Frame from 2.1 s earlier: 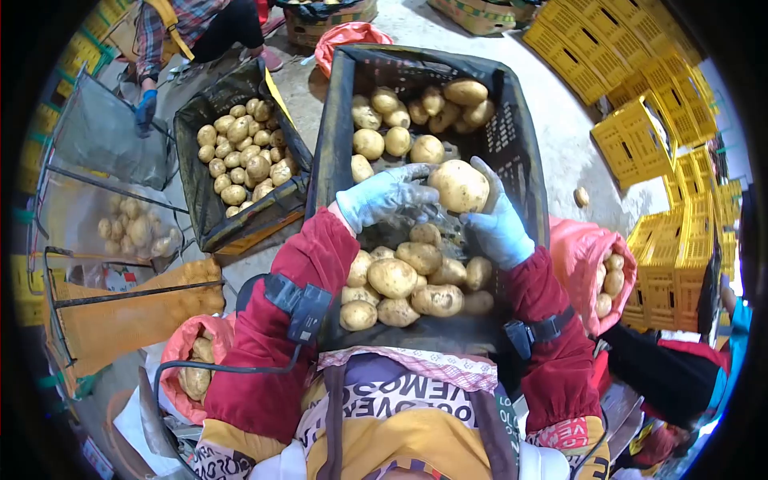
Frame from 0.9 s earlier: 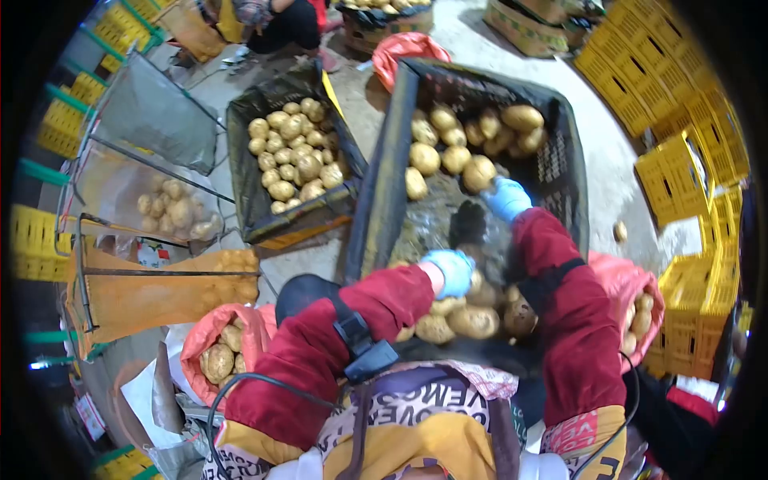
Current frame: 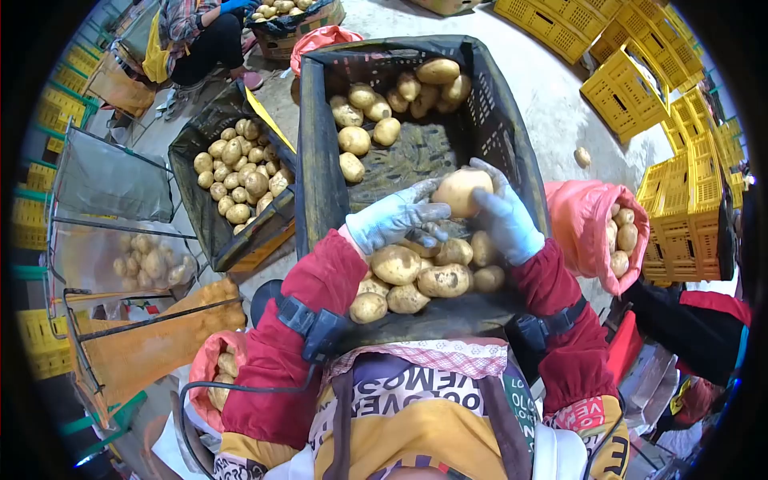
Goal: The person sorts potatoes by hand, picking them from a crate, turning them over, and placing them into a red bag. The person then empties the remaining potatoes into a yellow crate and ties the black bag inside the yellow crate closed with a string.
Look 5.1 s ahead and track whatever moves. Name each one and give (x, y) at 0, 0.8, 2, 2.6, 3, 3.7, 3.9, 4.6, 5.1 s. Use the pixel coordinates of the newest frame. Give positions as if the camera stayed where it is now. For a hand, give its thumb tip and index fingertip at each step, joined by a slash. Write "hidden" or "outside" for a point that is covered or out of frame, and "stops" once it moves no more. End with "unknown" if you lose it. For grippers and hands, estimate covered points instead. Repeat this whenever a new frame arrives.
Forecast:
large round potato with dirt marks: (455, 252) (455, 252) (455, 214) (451, 201) (446, 198) hidden hidden hidden hidden
speckled oval potato: (462, 192) (433, 183) stops
small round potato: (386, 131) (386, 131) (386, 131) (386, 131) (386, 131) (386, 131) (386, 131) (386, 131) (415, 128)
left hand: (450, 208)/(453, 192) (407, 200)/(403, 176) (450, 239)/(454, 194) (461, 234)/(438, 176) (454, 230)/(427, 166) (26, 236)/(27, 232) (72, 182)/(74, 168) (387, 138)/(391, 128) (389, 160)/(379, 141)
right hand: (480, 189)/(471, 163) (471, 249)/(460, 216) (454, 218)/(453, 189) (461, 214)/(460, 182) (460, 222)/(454, 183) (448, 221)/(441, 205) (443, 229)/(436, 216) (392, 144)/(386, 118) (429, 112)/(407, 119)

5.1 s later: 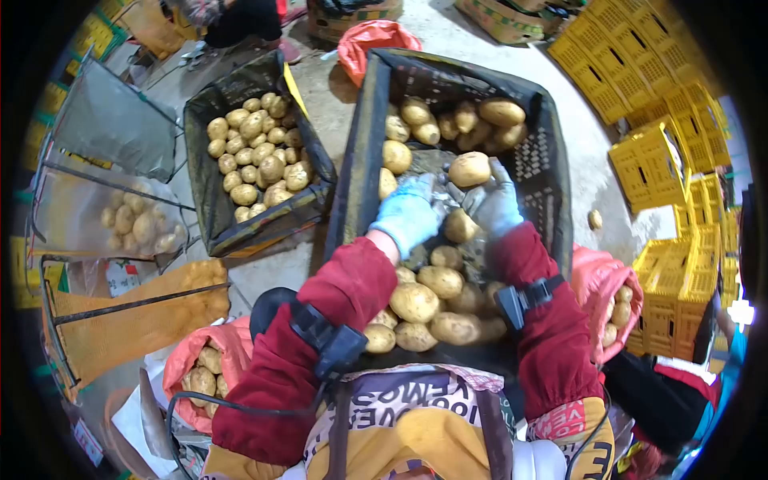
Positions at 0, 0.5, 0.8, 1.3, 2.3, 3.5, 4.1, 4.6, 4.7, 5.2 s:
small round potato: (469, 169) (503, 267) (527, 262) (496, 285) hidden hidden hidden hidden hidden hidden
pale oblong potato: (386, 184) (386, 184) (386, 184) (386, 184) (500, 236) (145, 224) hidden hidden hidden hidden
round yellow potato: (395, 156) (395, 156) (395, 156) (395, 156) (395, 156) (395, 156) (394, 156) (394, 157) (394, 157) (534, 240)
left hand: (441, 201)/(433, 175) (435, 224)/(431, 208) (468, 257)/(472, 239) (432, 281)/(428, 271) (430, 273)/(431, 262) (136, 220)/(142, 203) (373, 138)/(385, 128) (469, 186)/(481, 171) (467, 187)/(478, 171) (468, 186)/(474, 181)
right hand: (490, 159)/(463, 157) (529, 248)/(499, 238) (550, 242)/(510, 235) (493, 269)/(484, 268) (530, 233)/(493, 218) (465, 274)/(454, 272) (442, 252)/(442, 242) (386, 169)/(395, 136) (384, 164)/(398, 142) (557, 226)/(521, 218)

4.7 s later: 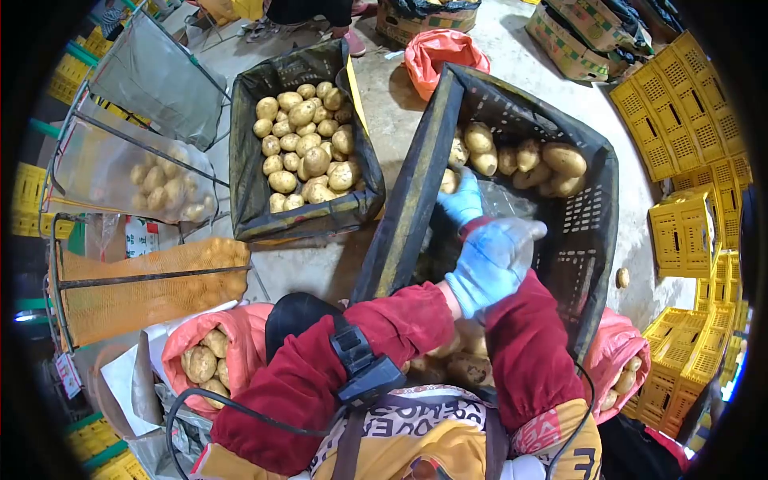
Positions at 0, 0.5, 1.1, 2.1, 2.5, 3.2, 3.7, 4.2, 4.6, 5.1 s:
round yellow potato: (448, 181) (570, 306) (510, 326) (507, 303) (507, 303) hidden hidden hidden hidden hidden
large brownish potato: (563, 158) (563, 158) (563, 158) (557, 157) (549, 251) (542, 329) (532, 327) (532, 324) (525, 298) (336, 234)
left hand: (524, 244)/(539, 230) (522, 239)/(528, 233) (463, 293)/(458, 281) (497, 301)/(491, 287) (533, 285)/(530, 235) (528, 368)/(557, 302) (520, 371)/(545, 296) (522, 330)/(534, 271) (530, 349)/(535, 283) (344, 279)/(354, 230)
right hand: (436, 187)/(455, 166) (595, 297)/(564, 283) (513, 332)/(520, 308) (568, 175)/(571, 144) (556, 266)/(565, 250) (556, 363)/(552, 316) (553, 360)/(567, 321) (518, 366)/(543, 312) (526, 362)/(551, 315) (528, 326)/(530, 308)

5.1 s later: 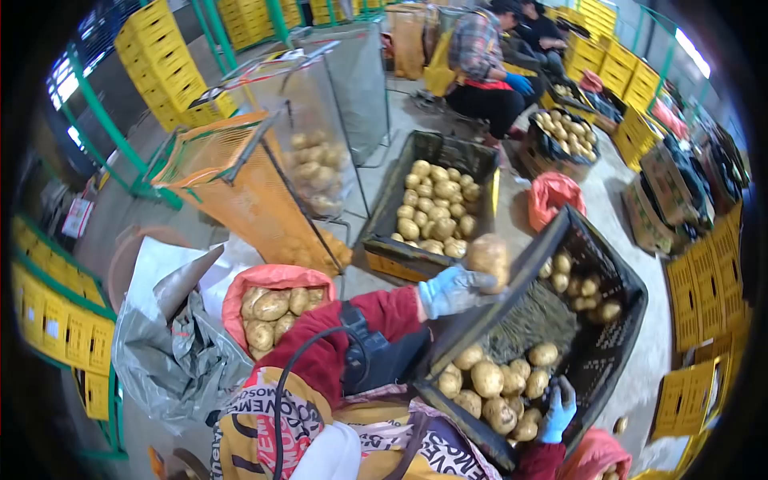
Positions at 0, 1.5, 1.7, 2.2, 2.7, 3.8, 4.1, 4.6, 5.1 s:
tan oval potato: (589, 286) (589, 286) (591, 309) (585, 370) (535, 358) (243, 298) (259, 290) (179, 127) (294, 178)
left hand: (489, 281)/(497, 264) (575, 322)/(579, 313) (574, 321)/(575, 293) (578, 379)/(590, 368) (539, 377)/(550, 355) (225, 283)/(245, 277) (253, 291)/(269, 262) (160, 124)/(170, 103) (278, 169)/(308, 159)
right hand: (557, 387)/(561, 377) (582, 282)/(597, 288) (591, 307)/(597, 303) (582, 387)/(589, 374) (546, 387)/(552, 376) (534, 386)/(534, 376) (533, 385)/(533, 377) (529, 387)/(529, 379) (526, 388)/(527, 380)

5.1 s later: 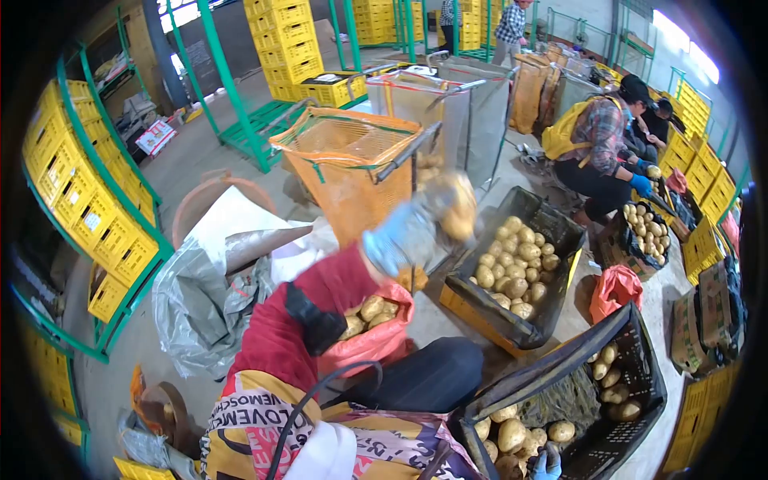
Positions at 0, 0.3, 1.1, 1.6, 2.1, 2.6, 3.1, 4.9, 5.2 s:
tan oval potato: (456, 206) (494, 254) (371, 131) hidden hidden hidden hidden hidden hidden
round yellow potato: (607, 353) (607, 353) (607, 353) (607, 353) (608, 347) (610, 431) (578, 461) hidden hidden
large oblong potato: (595, 350) (595, 350) (595, 350) (595, 350) (595, 350) (595, 350) (595, 350) (588, 472) (572, 469)
left hand: (450, 194)/(470, 194) (503, 277)/(496, 233) (375, 120)/(365, 83) (611, 394)/(619, 387) (608, 388)/(612, 385) (601, 391)/(603, 387) (571, 461)/(588, 450) (557, 441)/(555, 438) (577, 440)/(574, 440)
right hand: (546, 452)/(548, 446) (543, 454)/(545, 449) (533, 456)/(537, 447) (547, 445)/(551, 438) (602, 350)/(618, 351) (626, 437)/(616, 419) (563, 470)/(596, 455) outside/(598, 459) (564, 475)/(589, 463)

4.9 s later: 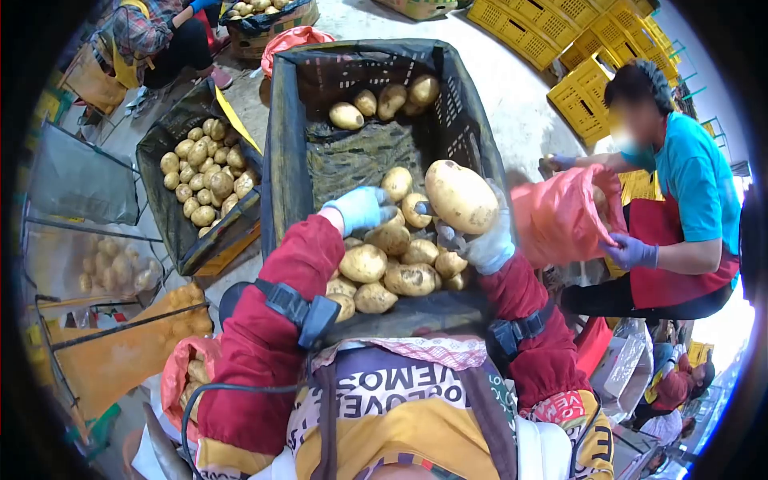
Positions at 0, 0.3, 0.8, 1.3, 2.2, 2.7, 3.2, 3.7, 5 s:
large oblong potato: (461, 196) (445, 211) (429, 230) hidden hidden hidden hidden hidden hidden
smooth oblong potato: (347, 115) (347, 115) (347, 115) (339, 113) (453, 216) (422, 216) hidden hidden hidden
tan oval potato: (366, 103) (366, 103) (366, 103) (366, 103) (366, 103) (366, 103) (362, 100) (399, 141) (421, 206)
left hand: (395, 211)/(392, 208) (401, 194)/(404, 191) (379, 233)/(380, 227) (379, 225)/(378, 220) (379, 222)/(372, 207) (384, 237)/(379, 227) (380, 224)/(379, 217) (386, 210)/(378, 203) (421, 237)/(415, 174)
right hand: (495, 180)/(449, 175) (445, 227)/(451, 180) (432, 218)/(429, 204) (342, 123)/(341, 100) (470, 190)/(438, 189) (419, 216)/(417, 205) (354, 111)/(371, 93) (403, 154)/(394, 138) (427, 233)/(433, 189)

